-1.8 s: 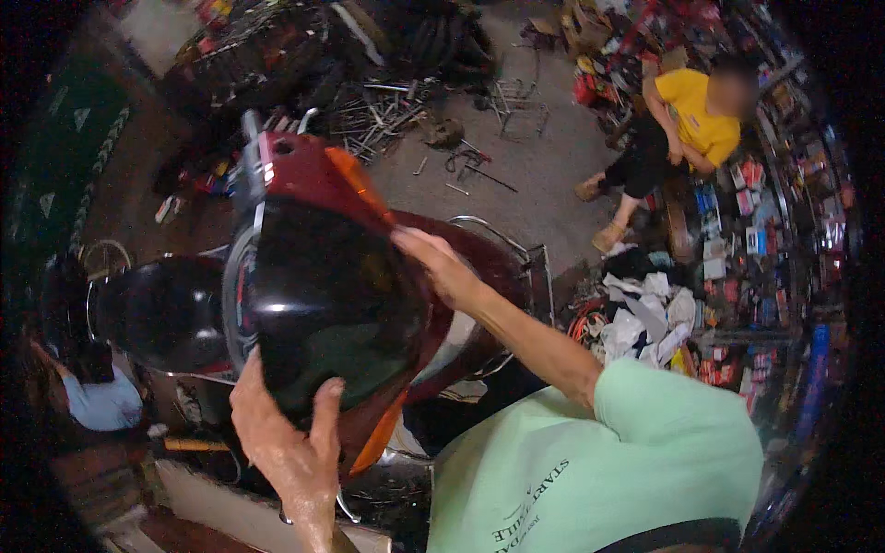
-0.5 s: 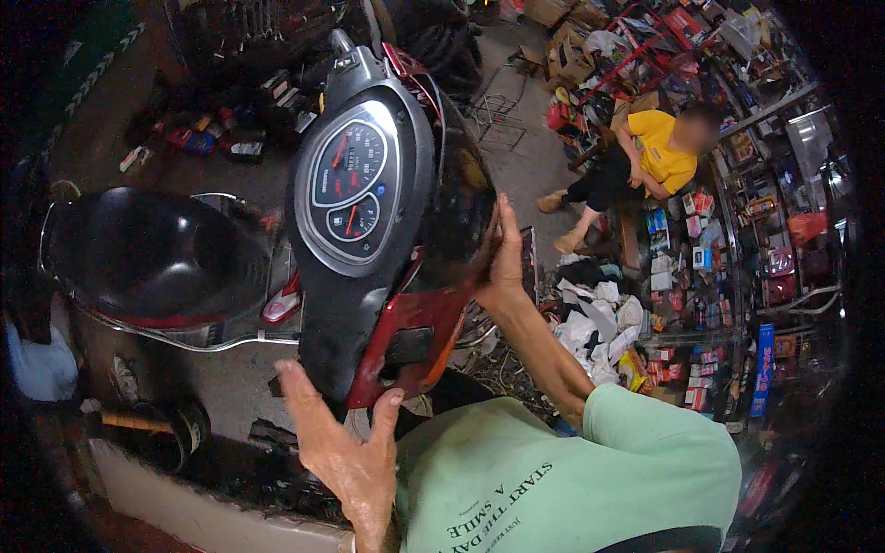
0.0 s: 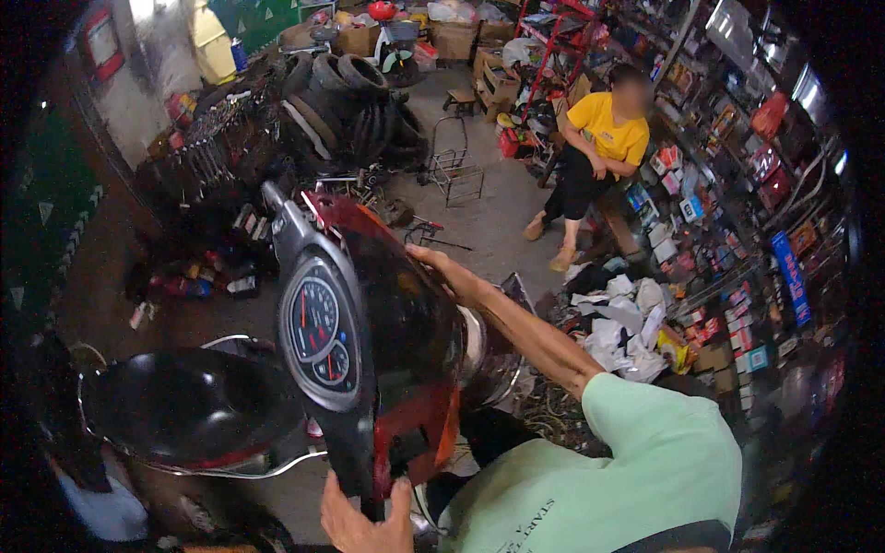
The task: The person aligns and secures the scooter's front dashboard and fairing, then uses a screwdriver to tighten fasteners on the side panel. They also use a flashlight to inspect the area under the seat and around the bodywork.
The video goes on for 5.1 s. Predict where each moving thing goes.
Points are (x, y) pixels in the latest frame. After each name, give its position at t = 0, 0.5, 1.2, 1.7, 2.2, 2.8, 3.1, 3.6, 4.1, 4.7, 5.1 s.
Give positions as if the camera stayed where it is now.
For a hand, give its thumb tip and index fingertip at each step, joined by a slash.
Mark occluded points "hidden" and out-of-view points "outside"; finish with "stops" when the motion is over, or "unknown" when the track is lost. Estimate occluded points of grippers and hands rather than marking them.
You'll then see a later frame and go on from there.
red scooter fairing with black visor: (404, 339) (378, 337) (399, 294) (401, 279) (396, 286) (400, 297) (397, 301) (463, 286) (429, 286) (439, 304) (442, 304)
black scooter dashboard housing with gauges: (321, 329) (304, 367) (335, 356) (348, 341) (339, 332) (330, 346) (331, 341) (335, 336) (336, 334) (332, 335) (333, 341)
left hand: (404, 487)/(333, 474) (395, 511)/(334, 498) (292, 405)/(276, 379) (347, 276)/(328, 249) (342, 277)/(326, 253) (320, 217)/(291, 214) (314, 218)/(286, 213) (334, 401)/(287, 367) (451, 491)/(333, 447) (424, 481)/(329, 448) (428, 463)/(332, 411)
right hand: (410, 246)/(386, 262) (308, 226)/(324, 244) (364, 235)/(374, 224) (371, 236)/(379, 226) (366, 238)/(376, 228) (351, 245)/(367, 230) (348, 245)/(360, 229) (473, 281)/(455, 282) (482, 287)/(449, 297) (480, 373)/(469, 358) (466, 413)/(453, 379)

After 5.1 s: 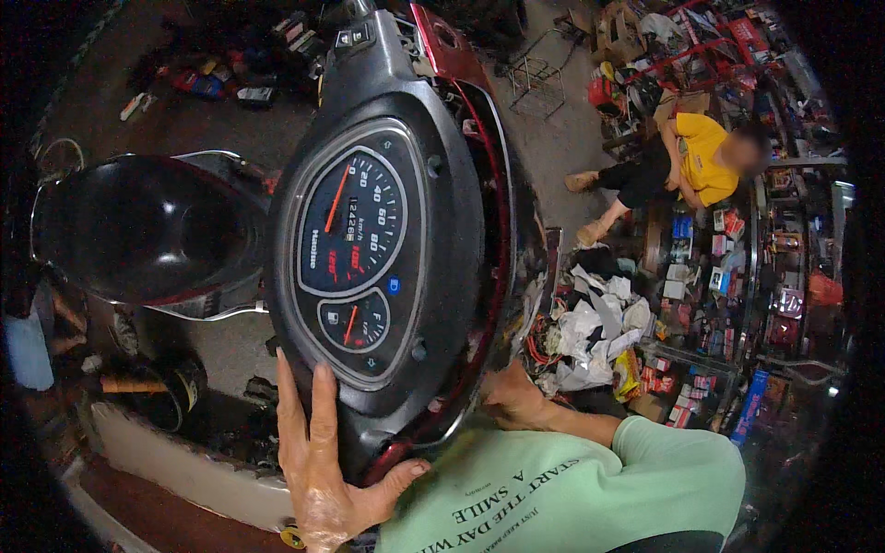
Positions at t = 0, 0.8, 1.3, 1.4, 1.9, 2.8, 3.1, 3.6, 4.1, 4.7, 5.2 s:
red scooter fairing with black visor: (514, 256) (506, 253) (503, 247) (502, 248) (507, 207) (497, 211) (497, 162) (463, 104) (464, 241) (459, 243) (472, 240)
black scooter dashboard housing with gauges: (353, 249) (356, 241) (355, 245) (350, 248) (366, 225) (351, 242) (360, 247) (355, 260) (343, 249) (346, 267) (352, 258)
left hand: (421, 459)/(320, 365) (452, 440)/(442, 404) (431, 443)/(437, 414) (449, 471)/(430, 406) (451, 411)/(395, 397) (415, 438)/(290, 347) (417, 443)/(293, 350) (408, 450)/(301, 361) (360, 366)/(245, 231) (408, 107)/(307, 77) (419, 104)/(317, 68)
right hand: (475, 397)/(460, 326) (476, 376)/(467, 325) (542, 299)/(498, 234) (545, 292)/(500, 228) (453, 418)/(446, 342) (496, 449)/(446, 364) (485, 417)/(450, 288) (429, 325)/(462, 225) (358, 23)/(357, 42) (379, 33)/(376, 38) (360, 47)/(378, 40)

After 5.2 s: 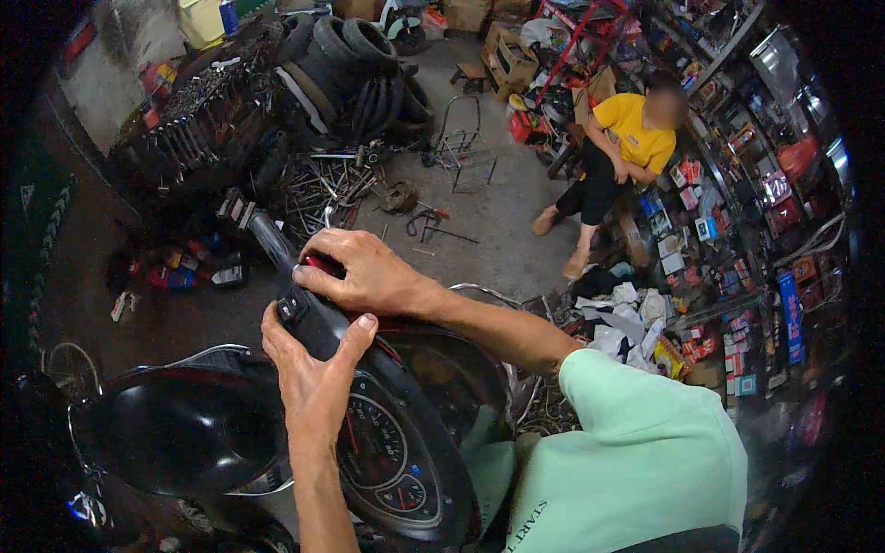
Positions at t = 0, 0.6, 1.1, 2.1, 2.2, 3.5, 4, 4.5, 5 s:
red scooter fairing with black visor: (456, 394) (459, 397) (452, 405) (506, 398) (484, 406) (459, 431) (481, 455) (489, 474) (481, 515)
black scooter dashboard housing with gauges: (376, 449) (383, 452) (381, 453) (400, 407) (390, 417) (389, 410) (379, 435) (379, 431) (374, 417)
left hand: (366, 323)/(276, 307) (359, 335)/(280, 310) (368, 335)/(273, 313) (501, 549)/outside (501, 548)/outside (505, 552)/outside outside (477, 546)/outside (477, 546)/outside
right hand: (299, 281)/(309, 258) (334, 309)/(317, 258) (306, 297)/(306, 265) (295, 199)/(322, 196) (289, 209)/(313, 203) (451, 538)/(448, 514) outside (444, 503)/(449, 489) (445, 495)/(477, 491)

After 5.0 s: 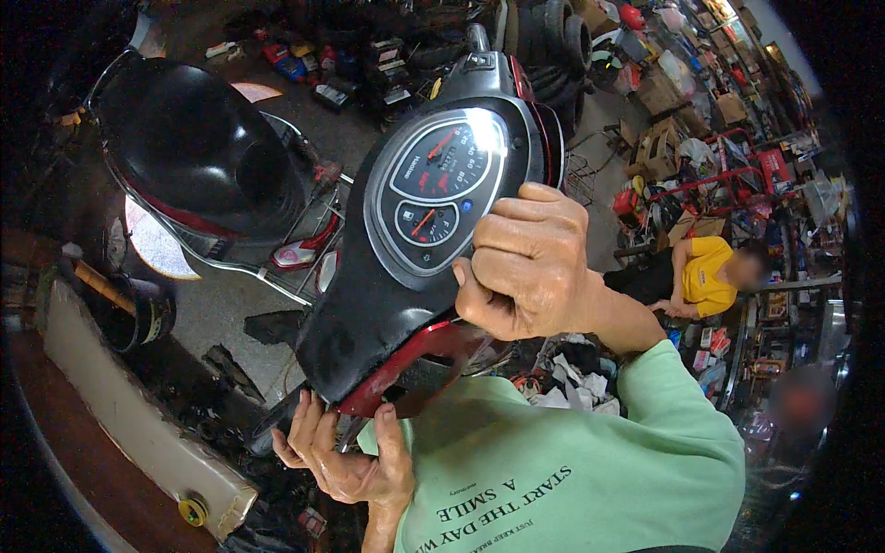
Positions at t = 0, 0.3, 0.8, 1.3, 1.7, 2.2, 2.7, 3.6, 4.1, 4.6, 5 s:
red scooter fairing with black visor: (449, 343) (435, 356) (534, 259) (532, 259) (547, 253) (534, 258) (522, 242) (504, 238) (477, 243) stops
black scooter dashboard housing with gauges: (436, 187) (441, 200) (425, 205) (425, 202) (438, 201) (426, 210) (412, 211) (424, 200) (406, 199) (425, 185) (423, 186)
left hand: (383, 407)/(332, 409) (382, 421)/(329, 419) (369, 426)/(317, 416) (395, 415)/(294, 374) (406, 416)/(289, 374) (389, 429)/(292, 380) (412, 393)/(359, 272) (484, 133)/(445, 74) (471, 99)/(433, 69) (475, 93)/(469, 70) (475, 93)/(466, 67)
right hand: (460, 268)/(499, 280) (456, 284)/(502, 296) (582, 217)/(565, 205) (561, 256)/(510, 250) (559, 258)/(516, 254) (553, 257)/(516, 252) (550, 217)/(516, 218) (489, 101)/(493, 91) (487, 93)/(484, 87) (487, 90)/(475, 78) (489, 85)/(481, 72)

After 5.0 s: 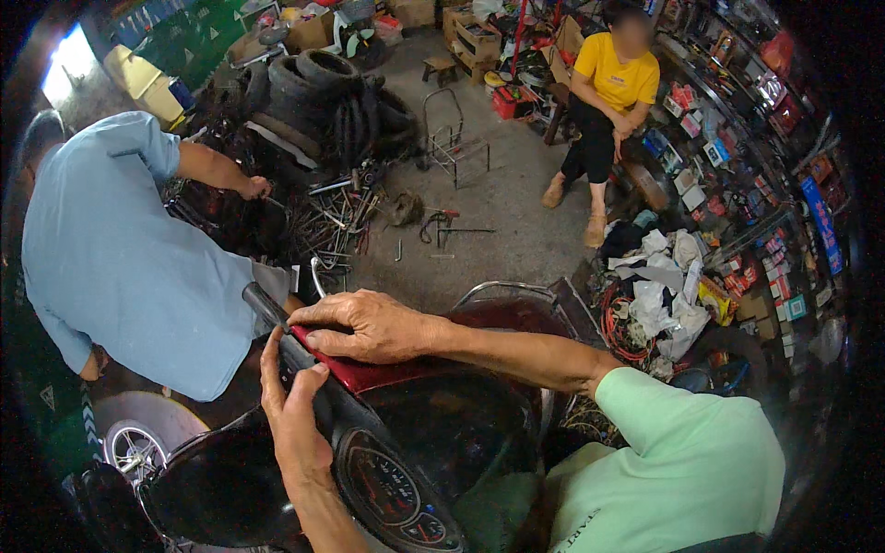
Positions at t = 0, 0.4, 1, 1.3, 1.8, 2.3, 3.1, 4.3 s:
red scooter fairing with black visor: (456, 442) (455, 442) (468, 415) (471, 460) (472, 481) (505, 502) (512, 512) (477, 463)
black scooter dashboard housing with gauges: (390, 495) (398, 496) (390, 482) (392, 498) (328, 458) hidden hidden (398, 498)
left hand: (318, 368)/(286, 331) (362, 452)/(276, 431) outside outside outside (361, 483)/(323, 478) (356, 451)/(324, 479) outside
right hand: (314, 343)/(297, 320) (310, 373)/(284, 352) (379, 387)/(345, 335) (554, 485)/(507, 478) (543, 489)/(517, 505) (485, 487)/(526, 517) (488, 483)/(534, 515) (534, 537)/(513, 539)

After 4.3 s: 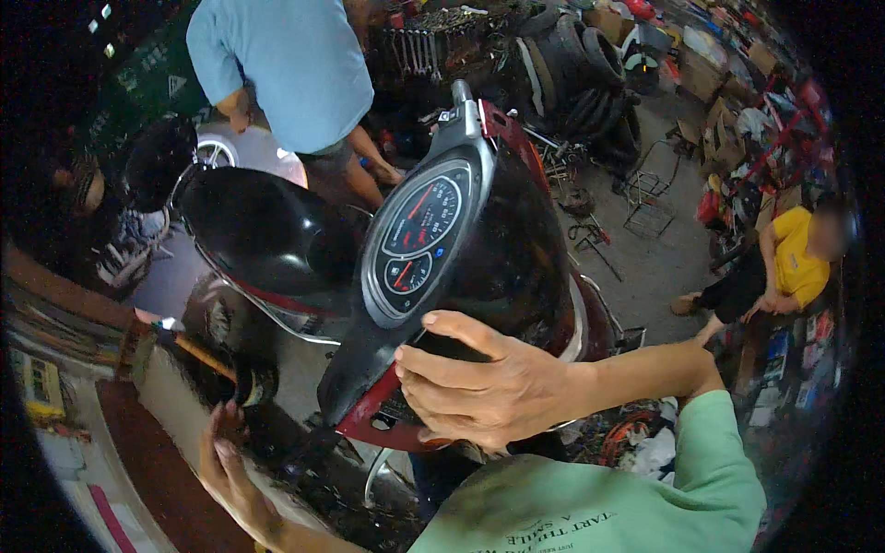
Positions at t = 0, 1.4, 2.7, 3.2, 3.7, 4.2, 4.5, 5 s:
red scooter fairing with black visor: (498, 283) (511, 188) (568, 224) (519, 216) (507, 254) (509, 214) (504, 228) (494, 234)
black scooter dashboard housing with gauges: (418, 238) (415, 239) (432, 248) (411, 250) (392, 233) (409, 247) (435, 211) (410, 222)
left hand: (226, 434)/(219, 397) (405, 444)/(325, 391) (362, 436)/(306, 391) (366, 434)/(305, 383) (351, 426)/(302, 358) (370, 286)/(383, 248) (453, 190)/(409, 160) (458, 172)/(419, 164)
right hand: (442, 421)/(428, 398) (456, 384)/(432, 351) (428, 336)/(444, 321) (439, 329)/(465, 265) (403, 310)/(429, 269) (441, 132)/(440, 127) (423, 126)/(421, 137) (432, 90)/(427, 120)

